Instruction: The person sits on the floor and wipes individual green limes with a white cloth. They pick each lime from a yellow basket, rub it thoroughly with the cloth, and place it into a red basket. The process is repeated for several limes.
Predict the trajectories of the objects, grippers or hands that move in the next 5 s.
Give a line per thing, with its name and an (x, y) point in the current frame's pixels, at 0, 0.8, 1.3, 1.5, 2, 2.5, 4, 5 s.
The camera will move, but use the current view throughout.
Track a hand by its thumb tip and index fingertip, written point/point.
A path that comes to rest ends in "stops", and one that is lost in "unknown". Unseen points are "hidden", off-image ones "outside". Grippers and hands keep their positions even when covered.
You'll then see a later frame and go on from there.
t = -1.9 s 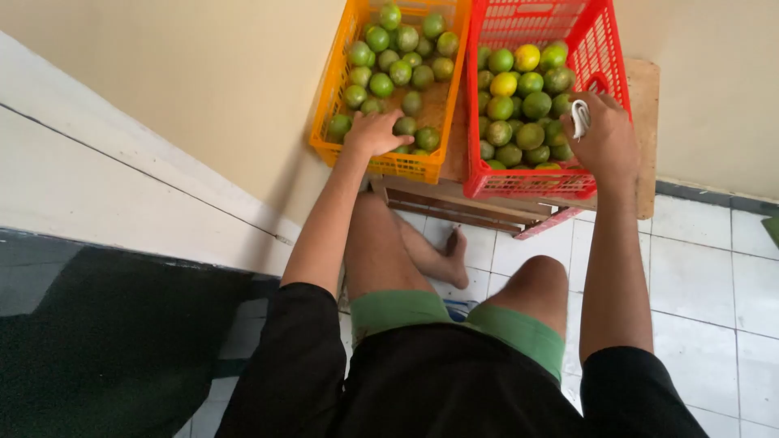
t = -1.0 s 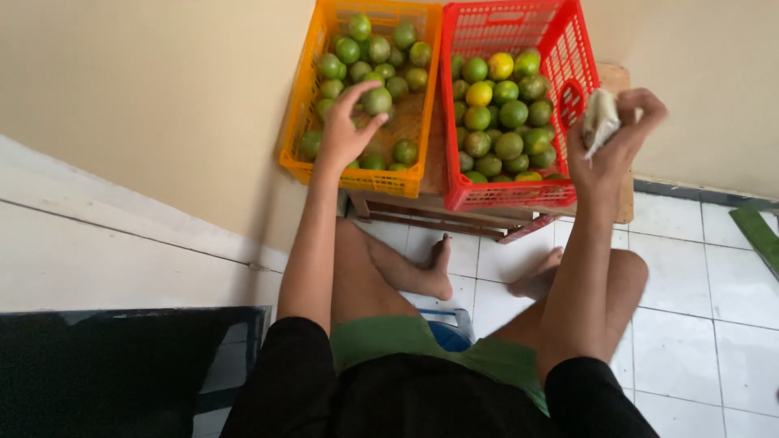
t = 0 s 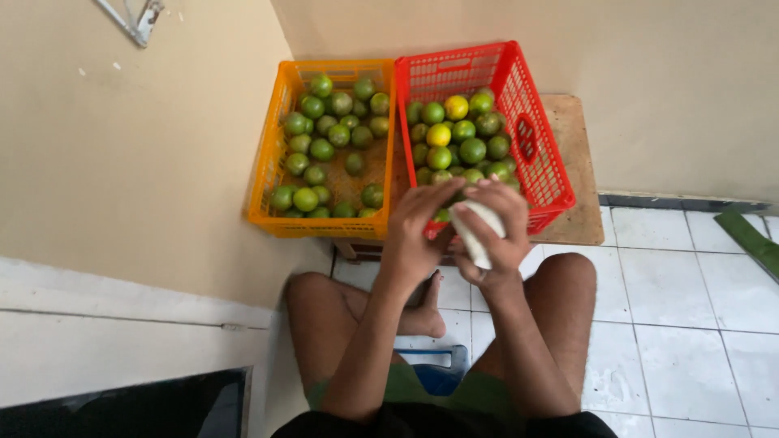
white cloth with black lettering: (478, 229) (497, 228) (507, 228) (502, 207) (481, 236) (507, 211) (506, 212) (491, 226)
dull green lime: (455, 202) (468, 219) (466, 212) (464, 217) (460, 212) stops
left hand: (462, 224)/(462, 184) (469, 234)/(467, 196) (477, 235)/(461, 193) (473, 239)/(453, 204) (465, 231)/(449, 202) (460, 228)/(449, 191) (458, 231)/(440, 196) (463, 231)/(445, 183)
right hand: (452, 242)/(455, 210) (482, 238)/(479, 211) (501, 241)/(489, 195) (499, 215)/(482, 179) (487, 223)/(480, 195) (519, 220)/(503, 179) (506, 223)/(510, 181) (478, 235)/(482, 215)

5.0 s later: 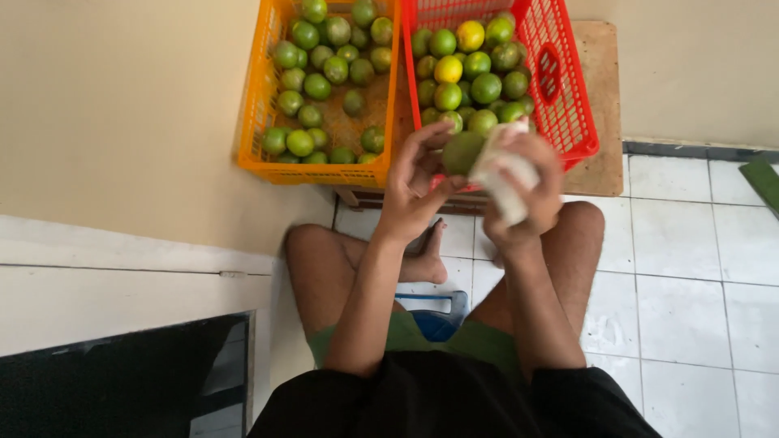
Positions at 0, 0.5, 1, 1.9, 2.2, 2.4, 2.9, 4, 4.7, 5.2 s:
white cloth with black lettering: (503, 174) (514, 146) (490, 179) (541, 135) (545, 161) (547, 159) (523, 141) (501, 141) (506, 204) (509, 201)
dull green lime: (464, 155) (457, 157) (459, 155) (509, 128) (506, 156) (499, 144) (495, 164) (491, 174) (477, 178) (478, 183)
left hand: (470, 180)/(451, 123) (473, 187)/(440, 135) (465, 173)/(460, 134) (498, 152)/(505, 110) (508, 179)/(514, 131) (508, 181)/(500, 114) (494, 172)/(506, 152) (491, 188)/(500, 173) (484, 207)/(489, 163) (499, 212)/(475, 156)
right hand: (486, 185)/(493, 161) (532, 139)/(521, 125) (471, 176)/(473, 170) (530, 145)/(550, 106) (533, 179)/(552, 134) (542, 171)/(553, 128) (537, 152)/(525, 116) (522, 142)/(494, 137) (470, 209)/(472, 190) (489, 214)/(497, 178)

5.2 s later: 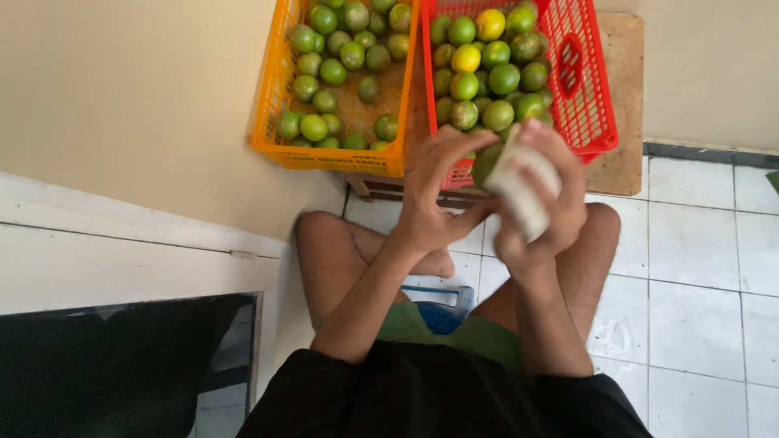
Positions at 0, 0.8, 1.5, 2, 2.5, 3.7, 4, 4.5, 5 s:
white cloth with black lettering: (523, 185) (530, 157) (592, 119) (587, 123) (573, 94) (490, 99) stops
dull green lime: (492, 167) (498, 155) (479, 136) stops
left hand: (512, 198)/(490, 138) (501, 177)/(509, 137) (477, 153)/(476, 116) (467, 154)/(468, 126) (478, 136)/(462, 121) (357, 102)/(317, 80) (358, 103)/(338, 80) (369, 115)/(363, 89) (376, 111)/(376, 80)
right hand: (501, 198)/(511, 161) (521, 157)/(522, 126) (607, 115)/(603, 96) (602, 118)/(599, 100) (582, 84)/(581, 68) (482, 98)/(484, 89) (479, 99)/(482, 89) (480, 98)/(483, 90) (476, 99)/(480, 81)

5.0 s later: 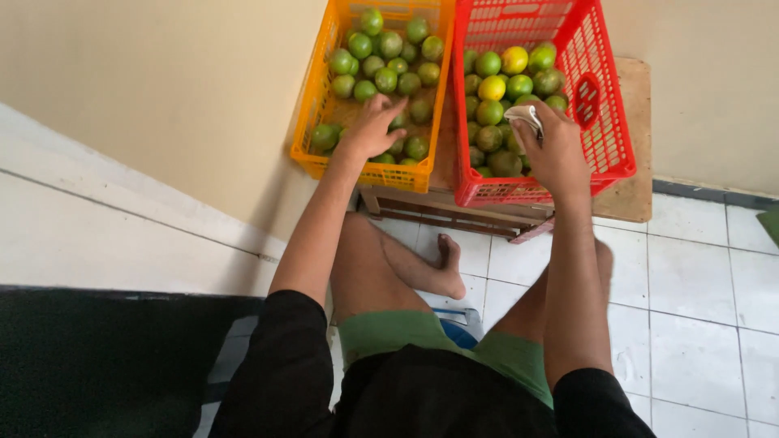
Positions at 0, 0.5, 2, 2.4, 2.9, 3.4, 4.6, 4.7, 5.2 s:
white cloth with black lettering: (525, 122) (528, 118) (565, 137) (546, 179) (571, 227) (550, 211) (548, 142) (562, 142) (518, 135)
bright green lime: hidden hidden (542, 156) (514, 167) (537, 207) (541, 157) (552, 175) (553, 177) (548, 148)
left hand: (405, 131)/(407, 103) (397, 131)/(391, 109) (539, 170)/(555, 138) (523, 192)/(519, 150) (539, 238)/(541, 185) (546, 187)/(534, 130) (536, 167)/(560, 139) (541, 167)/(573, 143) (526, 165)/(524, 111)
right hand: (511, 122)/(515, 107) (517, 120)/(522, 101) (570, 138)/(559, 124) (522, 198)/(521, 175) (521, 256)/(547, 239) (500, 228)/(517, 216) (558, 164)/(534, 128) (541, 170)/(546, 129) (525, 166)/(573, 129)

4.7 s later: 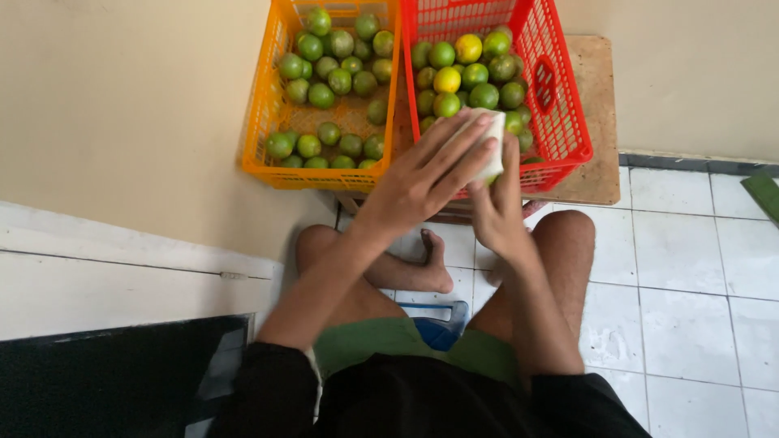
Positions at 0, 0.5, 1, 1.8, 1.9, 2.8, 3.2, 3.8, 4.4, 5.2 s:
white cloth with black lettering: (489, 144) (449, 138) (490, 194) (469, 178) (469, 178) (429, 167) (437, 135) (438, 165) (476, 138) (474, 140)
bright green lime: (491, 178) (481, 149) (489, 167) (503, 200) (501, 201) (457, 149) (445, 174) (439, 149) (448, 148) (444, 141)
left hand: (475, 170)/(498, 144) (463, 167)/(450, 113) (460, 309)/(530, 237) (464, 218)/(474, 187) (455, 221)/(464, 172) (433, 186)/(422, 138) (421, 157)/(441, 115) (445, 167)/(434, 119) (463, 168)/(448, 124) (444, 161)/(443, 118)
right hand: (476, 172)/(480, 128) (460, 170)/(504, 127) (478, 215)/(516, 178) (484, 223)/(510, 168) (491, 240)/(519, 175) (441, 172)/(479, 125) (434, 205)/(449, 151) (431, 165)/(456, 129) (465, 182)/(467, 143) (463, 159)/(453, 135)

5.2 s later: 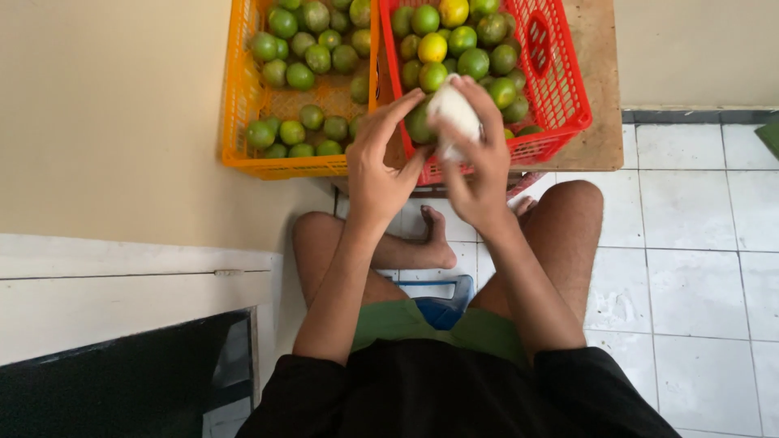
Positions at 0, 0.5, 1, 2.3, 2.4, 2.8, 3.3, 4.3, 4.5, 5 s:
white cloth with black lettering: (454, 119) (468, 117) (522, 102) (534, 74) (508, 78) (503, 81) stops
bright green lime: (422, 122) (437, 114) (442, 100) hidden hidden hidden hidden hidden hidden hidden
small green lime: (312, 117) (312, 117) (312, 117) (312, 117) (312, 117) (309, 125) (286, 110) (263, 110) (261, 104) (267, 97)
left hand: (425, 143)/(419, 97) (443, 132)/(432, 97) (439, 118)/(433, 81) (331, 135)/(314, 94) (333, 134)/(319, 101) (320, 122)/(310, 110) (315, 110)/(291, 93) (297, 106)/(278, 91) (295, 102)/(276, 85) (298, 104)/(273, 82)
right hand: (445, 141)/(430, 116) (449, 152)/(441, 136) (543, 127)/(547, 106) (524, 82)/(561, 48) (504, 84)/(519, 54) (505, 97)/(512, 59) (498, 95)/(504, 65) stops

